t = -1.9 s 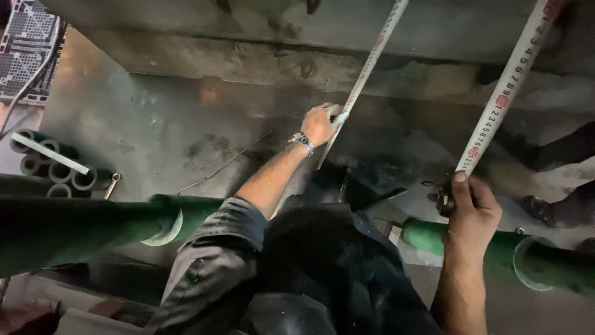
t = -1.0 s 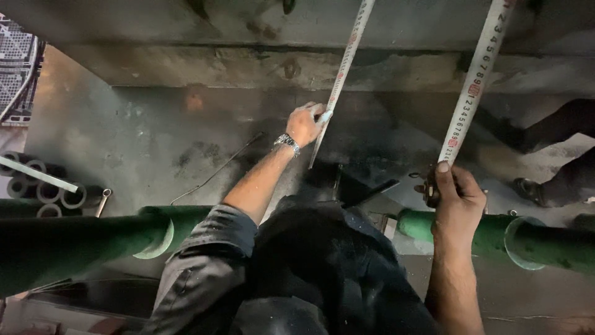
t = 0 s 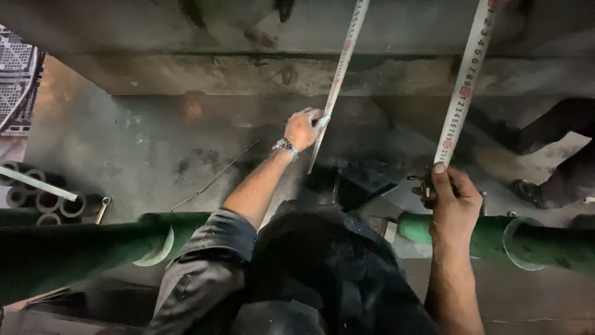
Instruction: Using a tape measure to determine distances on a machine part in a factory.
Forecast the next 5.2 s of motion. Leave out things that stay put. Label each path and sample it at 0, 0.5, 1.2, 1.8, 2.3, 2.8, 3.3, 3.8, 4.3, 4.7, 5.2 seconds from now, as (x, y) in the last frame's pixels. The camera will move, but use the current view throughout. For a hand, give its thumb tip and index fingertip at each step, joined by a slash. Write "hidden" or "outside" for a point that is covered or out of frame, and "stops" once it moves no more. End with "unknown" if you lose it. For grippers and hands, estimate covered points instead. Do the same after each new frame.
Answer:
tape measure with black case and white blade: (430, 188) (433, 182) (435, 178) stops
right hand: (439, 168)/(434, 171) (442, 162)/(437, 164) (443, 159)/(440, 158) (442, 156)/(439, 156) (442, 157)/(439, 155) (440, 157)/(438, 156) (440, 158)/(436, 159) (441, 158)/(437, 159) stops

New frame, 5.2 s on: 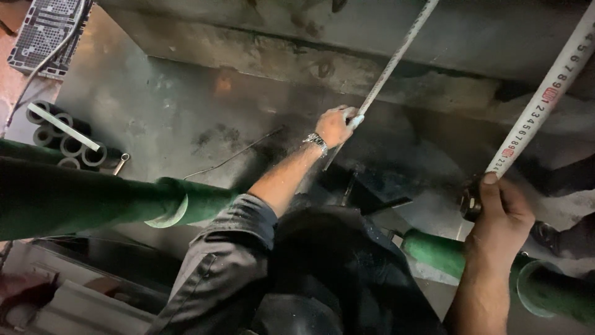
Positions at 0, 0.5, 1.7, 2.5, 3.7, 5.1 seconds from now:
tape measure with black case and white blade: (472, 199) (471, 199) (474, 201) (474, 199) (477, 189) (478, 186)
left hand: (361, 117)/(356, 113) (362, 118)/(358, 113) (358, 118)/(357, 108) (361, 114)/(359, 106) (362, 107)/(360, 98) (367, 105)/(370, 98)
right hand: (490, 178)/(484, 177) (490, 178)/(484, 176) (492, 180)/(489, 175) (491, 179)/(486, 177) (493, 166)/(486, 168) (499, 158)/(491, 159)

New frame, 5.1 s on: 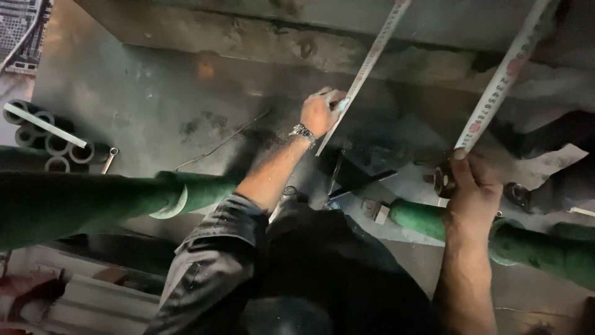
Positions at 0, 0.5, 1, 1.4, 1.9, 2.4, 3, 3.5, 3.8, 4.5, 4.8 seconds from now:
right hand: (461, 155)/(455, 154) (454, 159)/(447, 160) (462, 166)/(453, 165) (457, 163)/(447, 165) (453, 160)/(451, 154) (450, 160)/(444, 157) (456, 160)/(455, 159) (456, 161)/(453, 158) (453, 163)/(449, 160) (455, 166)/(450, 167) (454, 165)/(455, 161)

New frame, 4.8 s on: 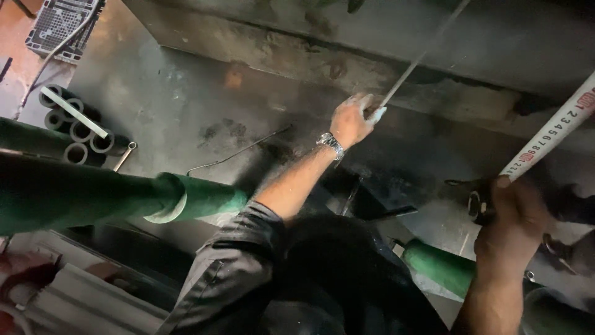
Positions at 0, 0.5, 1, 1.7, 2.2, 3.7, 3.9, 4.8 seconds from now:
tape measure with black case and white blade: (482, 203) (460, 210) (400, 241) (321, 208) (361, 225) (341, 240) (340, 244) (335, 247)
left hand: (380, 109)/(370, 95) (370, 116)/(366, 109) (226, 138)/(222, 129) (293, 209)/(289, 202) (318, 209)/(318, 201) (333, 242)/(338, 237) (334, 253)/(338, 248) (330, 247)/(335, 248)
right hand: (498, 184)/(500, 179) (475, 189)/(476, 183) (389, 253)/(387, 230) (328, 233)/(322, 207) (348, 233)/(345, 214) (333, 246)/(333, 228) (333, 248)/(332, 229) (328, 254)/(332, 235)

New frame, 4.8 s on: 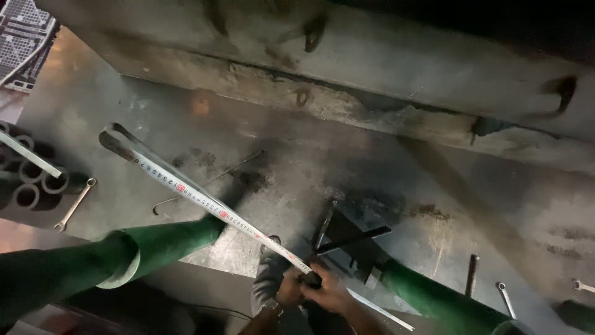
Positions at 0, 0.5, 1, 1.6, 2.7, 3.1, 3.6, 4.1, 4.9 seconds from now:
tape measure with black case and white blade: (312, 279) (313, 279) (316, 276) (306, 278) (312, 283) (316, 282) (313, 281) (315, 283) (340, 277)
left hand: (308, 278)/(313, 279) (312, 285)/(315, 278) (313, 282)/(315, 276) (299, 271)/(309, 278) (313, 281)/(313, 277) (314, 280)/(315, 275) (308, 302)/(310, 292) (315, 293)/(317, 280) (300, 257)/(302, 252)
right hand: (304, 290)/(309, 267) (304, 289)/(309, 266) (306, 287)/(309, 265) (302, 292)/(304, 271) (304, 294)/(306, 271) (309, 291)/(308, 275) (304, 289)/(307, 265) (307, 293)/(307, 269) (330, 292)/(334, 266)

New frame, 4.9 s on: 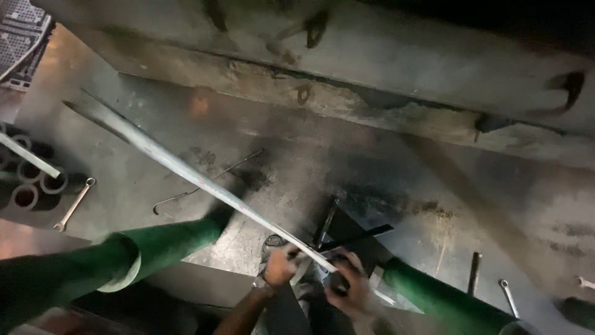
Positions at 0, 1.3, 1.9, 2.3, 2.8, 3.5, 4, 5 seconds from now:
tape measure with black case and white blade: (340, 277) (315, 282) (328, 280) (352, 280) (349, 282) (359, 285) (362, 283) (380, 289)
left hand: (300, 257)/(302, 253) (282, 261)/(285, 258) (272, 260)/(271, 259) (271, 259)/(269, 256) (222, 237)/(237, 233) (235, 215)/(227, 207) (236, 215)/(234, 210) (256, 208)/(255, 196)
right hand: (330, 292)/(334, 266) (305, 292)/(312, 261) (317, 278)/(319, 274) (340, 275)/(338, 275) (338, 277)/(335, 280) (347, 277)/(350, 282) (353, 273)/(354, 270) (378, 267)/(373, 272)

